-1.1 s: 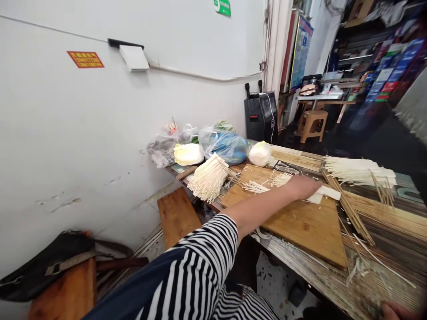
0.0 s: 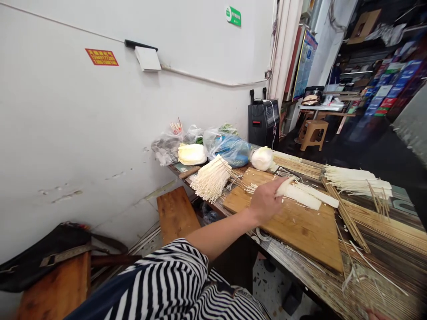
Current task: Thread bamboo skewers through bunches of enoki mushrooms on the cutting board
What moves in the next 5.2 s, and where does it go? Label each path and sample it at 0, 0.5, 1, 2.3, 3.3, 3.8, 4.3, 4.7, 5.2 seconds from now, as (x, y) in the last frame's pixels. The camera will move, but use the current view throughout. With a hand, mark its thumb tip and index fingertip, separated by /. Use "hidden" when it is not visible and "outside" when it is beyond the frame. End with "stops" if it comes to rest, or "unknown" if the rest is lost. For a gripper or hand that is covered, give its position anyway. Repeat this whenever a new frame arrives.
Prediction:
wide flat enoki bunch: (284, 188) (290, 225) (295, 224) (297, 224) (298, 224) (297, 223) stops
bamboo skewer: hidden hidden (335, 268) (321, 273) (319, 268) (316, 263) (316, 258) (313, 255) (312, 251)
left hand: (283, 190)/(289, 178) (303, 237)/(301, 227) (306, 244)/(306, 223) (306, 238)/(305, 220) (307, 250)/(308, 227) (309, 253)/(308, 228) unknown

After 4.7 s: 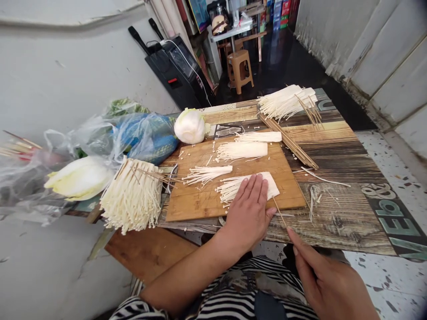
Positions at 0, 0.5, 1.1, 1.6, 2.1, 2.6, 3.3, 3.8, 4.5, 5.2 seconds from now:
wide flat enoki bunch: (251, 188) (251, 188) (250, 188) (251, 185) (252, 186) (250, 187) (254, 195) (255, 197) (261, 204) (271, 218)
small enoki bunch: (208, 173) (208, 173) (208, 173) (208, 173) (208, 173) (208, 173) (212, 174) (219, 171) (239, 172) (263, 176)
bamboo skewer: (280, 212) (277, 209) (276, 205) (276, 202) (278, 207) (273, 199) (282, 208) (282, 209) (288, 216) (299, 229)
left hand: (276, 209)/(266, 181) (276, 208)/(267, 182) (276, 208)/(267, 182) (277, 206)/(267, 181) (271, 197)/(261, 175) (270, 196)/(261, 175) (221, 171)/(223, 169) (227, 153)/(224, 155) (241, 172)/(238, 176) (260, 181)/(264, 173)
right hand: (301, 254)/(289, 229) (296, 245)/(286, 224) (288, 236)/(281, 217) (289, 230)/(282, 213) (294, 243)/(286, 221) (283, 216)/(278, 203) (288, 220)/(283, 204) (290, 222)/(284, 205) (297, 231)/(290, 214) (312, 255)/(303, 231)

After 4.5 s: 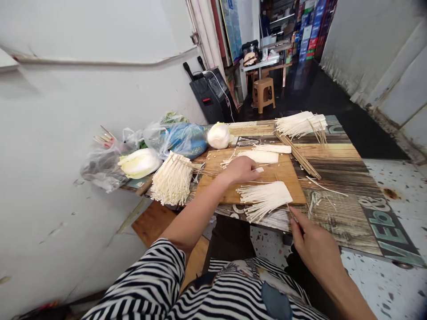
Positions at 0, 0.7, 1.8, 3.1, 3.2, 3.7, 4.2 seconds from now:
wide flat enoki bunch: (268, 197) (272, 208) (272, 209) (271, 205) (271, 205) (272, 194) (250, 185)
small enoki bunch: (254, 171) (271, 177) hidden (273, 176) (274, 175) (271, 173) (241, 163)
bamboo skewer: (289, 209) (296, 217) (295, 211) (291, 207) (291, 206) (290, 195) (252, 203)
left hand: (255, 172)/(252, 175) (269, 180)/(273, 176) unknown
right hand: (295, 220)/(291, 209) (303, 235)/(299, 220) (305, 230)/(297, 216) (301, 222)/(293, 210) (300, 221)/(292, 209) (300, 210)/(294, 198) (262, 231)/(253, 207)

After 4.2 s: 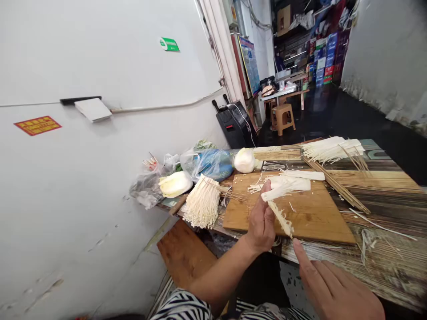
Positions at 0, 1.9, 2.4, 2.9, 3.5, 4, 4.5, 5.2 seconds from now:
wide flat enoki bunch: (279, 213) (202, 198) stops
bamboo skewer: hidden hidden hidden hidden (328, 174) (326, 193) (324, 219) (352, 263)
left hand: (270, 210)/(268, 184) (274, 233)/(281, 216) (274, 234)/(281, 218) (274, 234)/(280, 219) (274, 235)/(280, 220) (276, 235)/(280, 220) (273, 202)/(274, 194) (272, 190)/(271, 190)
right hand: (307, 273)/(294, 243) (338, 177)/(339, 180) unknown

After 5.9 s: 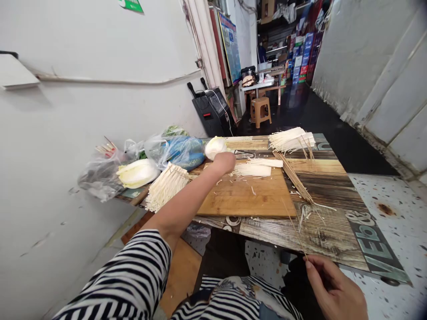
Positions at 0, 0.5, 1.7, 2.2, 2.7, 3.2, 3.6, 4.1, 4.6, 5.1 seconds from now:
thick rectangular enoki bunch: (254, 170) (256, 174) (246, 195) (246, 195) hidden hidden hidden (245, 195) stops
bamboo skewer: (295, 229) (294, 227) (274, 220) (273, 219) (271, 220) (271, 219) (269, 218) (268, 216) (266, 212) (264, 209)
left hand: (237, 167)/(234, 164) (253, 179)/(252, 167) (268, 218)/(260, 190) (268, 220)/(260, 191) unknown
right hand: (307, 264)/(305, 262) (305, 259)/(304, 256) (292, 259)/(285, 240) (291, 258)/(284, 239) (288, 258)/(283, 241) (287, 257)/(281, 240) (285, 253)/(278, 236) (280, 246)/(274, 229) (277, 238)/(270, 225) (272, 230)/(269, 221)

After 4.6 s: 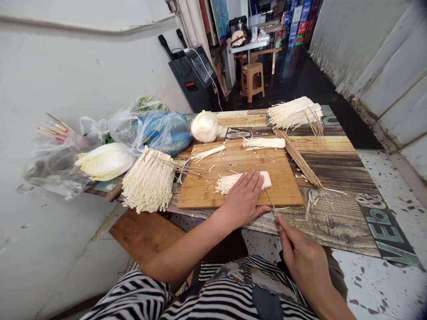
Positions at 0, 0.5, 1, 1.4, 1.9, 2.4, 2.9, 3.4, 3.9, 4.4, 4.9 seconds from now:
bamboo skewer: (272, 203) (269, 200) (268, 194) (267, 193) (266, 193) (267, 194) (269, 196) (266, 192) stops
right hand: (285, 232)/(277, 217) (281, 224)/(275, 212) (280, 216)/(272, 202) (280, 213)/(271, 202) (276, 211)/(270, 199) (276, 207)/(265, 200) (280, 209)/(268, 202) (275, 209)/(269, 197) (276, 212)/(269, 198) (274, 212)/(268, 197) (269, 195)/(269, 195)

